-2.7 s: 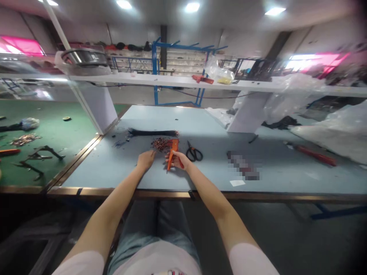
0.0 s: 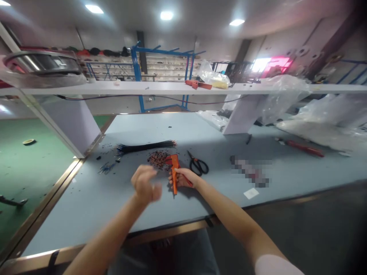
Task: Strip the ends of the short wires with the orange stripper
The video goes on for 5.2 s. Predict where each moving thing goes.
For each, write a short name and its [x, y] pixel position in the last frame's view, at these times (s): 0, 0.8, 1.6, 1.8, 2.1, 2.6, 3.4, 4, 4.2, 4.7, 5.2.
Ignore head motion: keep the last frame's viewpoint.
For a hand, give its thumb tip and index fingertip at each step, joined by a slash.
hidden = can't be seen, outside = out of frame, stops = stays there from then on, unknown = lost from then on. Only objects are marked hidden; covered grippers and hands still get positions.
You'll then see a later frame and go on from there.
orange wire stripper: [175, 169] [179, 167] [186, 163] [186, 164] [186, 163] [178, 172] stops
short black wire: hidden [161, 175] [164, 171] [164, 172] [163, 175] [150, 167] [152, 169] [153, 170] stops
left hand: [160, 170]/[159, 165] [170, 178]/[169, 182] [164, 173]/[164, 175] [165, 174]/[167, 171] [165, 175]/[167, 174] [156, 165]/[158, 163] [156, 166]/[159, 165] [157, 166]/[160, 166] [157, 166]/[160, 165] [160, 167]/[160, 165] [160, 168]/[162, 167]
right hand: [174, 170]/[171, 175] [174, 178]/[174, 172] [178, 172]/[181, 168] [178, 172]/[181, 168] [178, 173]/[180, 168] [174, 181]/[173, 179] [174, 183]/[173, 181] [174, 180]/[174, 182] [174, 180]/[176, 183] [174, 180]/[178, 185] [173, 182]/[179, 188]

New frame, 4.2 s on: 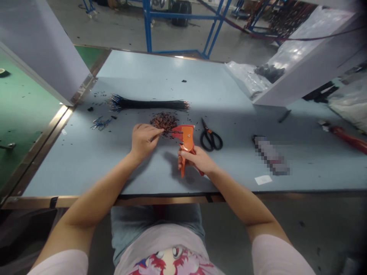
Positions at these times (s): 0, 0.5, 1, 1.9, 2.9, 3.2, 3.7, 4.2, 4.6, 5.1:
orange wire stripper: [188, 144] [189, 145] [188, 146] [188, 142] [185, 145] [186, 146] [187, 146] [190, 141] [193, 139] [186, 145]
left hand: [160, 132]/[164, 132] [164, 134]/[165, 132] [164, 136]/[167, 134] [158, 131]/[161, 129] [164, 137]/[167, 135] [163, 136]/[167, 134] [165, 138]/[166, 136] [162, 135]/[164, 134] [167, 142]/[171, 140] [163, 134]/[165, 131]
right hand: [180, 154]/[181, 156] [180, 154]/[184, 160] [179, 157]/[184, 164] [186, 146]/[181, 148] [178, 159]/[177, 157] [178, 157]/[179, 158] [178, 157]/[184, 162] [186, 149]/[182, 149] [184, 149]/[184, 144] [179, 158]/[178, 154]

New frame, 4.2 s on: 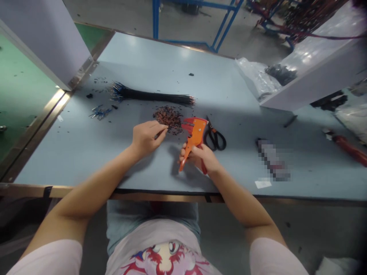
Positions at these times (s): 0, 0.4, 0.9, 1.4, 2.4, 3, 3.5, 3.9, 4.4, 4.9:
orange wire stripper: [194, 139] [198, 137] [190, 142] [190, 144] [191, 144] [199, 136] [202, 136] stops
short black wire: [158, 134] [161, 135] [159, 131] [161, 134] [163, 138] [162, 137] [167, 143] [169, 145] [169, 143] [162, 138]
left hand: [166, 130]/[167, 129] [170, 138]/[174, 137] [166, 129]/[168, 126] [168, 132]/[169, 131] [169, 135]/[171, 133] [169, 134]/[171, 134] [178, 148]/[179, 150] [176, 146]/[174, 151] [175, 144]/[172, 148] [170, 138]/[170, 138]
right hand: [191, 147]/[185, 146] [187, 147]/[187, 141] [182, 156]/[180, 151] [183, 160]/[180, 154] [180, 156]/[187, 165] [192, 144]/[189, 141] [187, 147]/[190, 142] [188, 147]/[194, 142] [189, 146]/[194, 142] [191, 144]/[193, 138]

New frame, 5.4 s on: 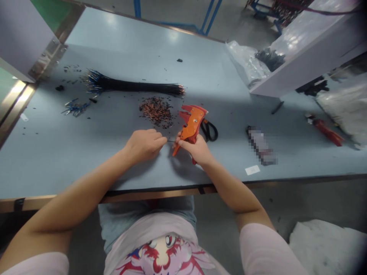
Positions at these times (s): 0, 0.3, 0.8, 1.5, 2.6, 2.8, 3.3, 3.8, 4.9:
orange wire stripper: [191, 128] [190, 130] [203, 124] [189, 129] [188, 130] [187, 131] [187, 131] [181, 137] [184, 138]
short black wire: [158, 141] [159, 144] [128, 115] [141, 124] [136, 121] [130, 113] [128, 115] [138, 118] [160, 141]
left hand: [161, 141]/[159, 145] [162, 145]/[159, 150] [140, 115]/[137, 118] [154, 126]/[156, 124] [147, 122]/[147, 123] [141, 113]/[140, 115] [132, 115]/[132, 116] [150, 119]/[147, 118] [168, 141]/[172, 142]
right hand: [177, 141]/[180, 135] [177, 146]/[181, 139] [190, 133]/[193, 127] [178, 142]/[179, 134] [178, 143]/[177, 137] [178, 143]/[177, 137] [177, 143]/[177, 138] [173, 150]/[173, 144] [186, 150]/[174, 149]

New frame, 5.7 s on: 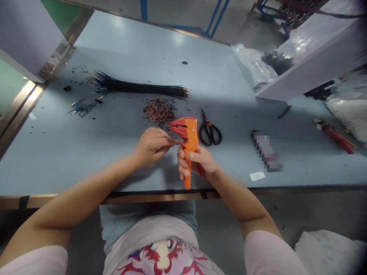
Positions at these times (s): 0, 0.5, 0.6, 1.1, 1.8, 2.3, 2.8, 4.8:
orange wire stripper: [190, 143] [191, 144] [191, 144] [190, 145] [188, 139] [200, 127] [197, 129] [174, 131]
short black wire: [165, 144] [166, 144] [167, 144] [166, 143] [162, 141] [138, 124] [134, 114] [140, 117]
left hand: [173, 145]/[176, 147] [173, 146]/[176, 147] [172, 146]/[176, 148] [172, 147]/[177, 147] [169, 141]/[172, 140] [141, 127]/[142, 128] [136, 116]/[138, 116] [141, 126]/[150, 129]
right hand: [188, 154]/[182, 156] [186, 156]/[183, 159] [186, 156]/[183, 158] [184, 158]/[183, 161] [182, 144]/[186, 154] [205, 123]/[193, 130] [198, 128]/[188, 132] [165, 130]/[165, 135]

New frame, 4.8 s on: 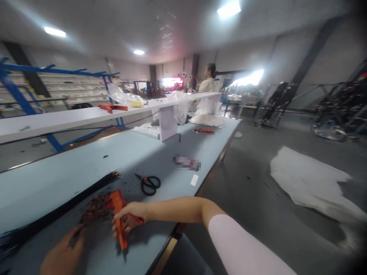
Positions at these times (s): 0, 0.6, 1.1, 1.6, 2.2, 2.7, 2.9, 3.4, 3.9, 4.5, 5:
orange wire stripper: [119, 212] [120, 212] [118, 215] [117, 215] [119, 215] [119, 218] stops
short black wire: [77, 233] [71, 234] [88, 234] [89, 233] [90, 231] [87, 233] stops
left hand: [84, 241]/[97, 233] [78, 227]/[80, 227] [93, 227]/[97, 221] [92, 227]/[96, 222] [92, 227]/[95, 222] [89, 227]/[93, 221] [89, 227]/[94, 223] [88, 228]/[94, 223] [87, 229]/[93, 221] [88, 227]/[92, 223] [91, 226]/[94, 223]
right hand: [111, 219]/[113, 224] [115, 224]/[116, 224] [115, 226]/[115, 226] [114, 228]/[115, 228] stops

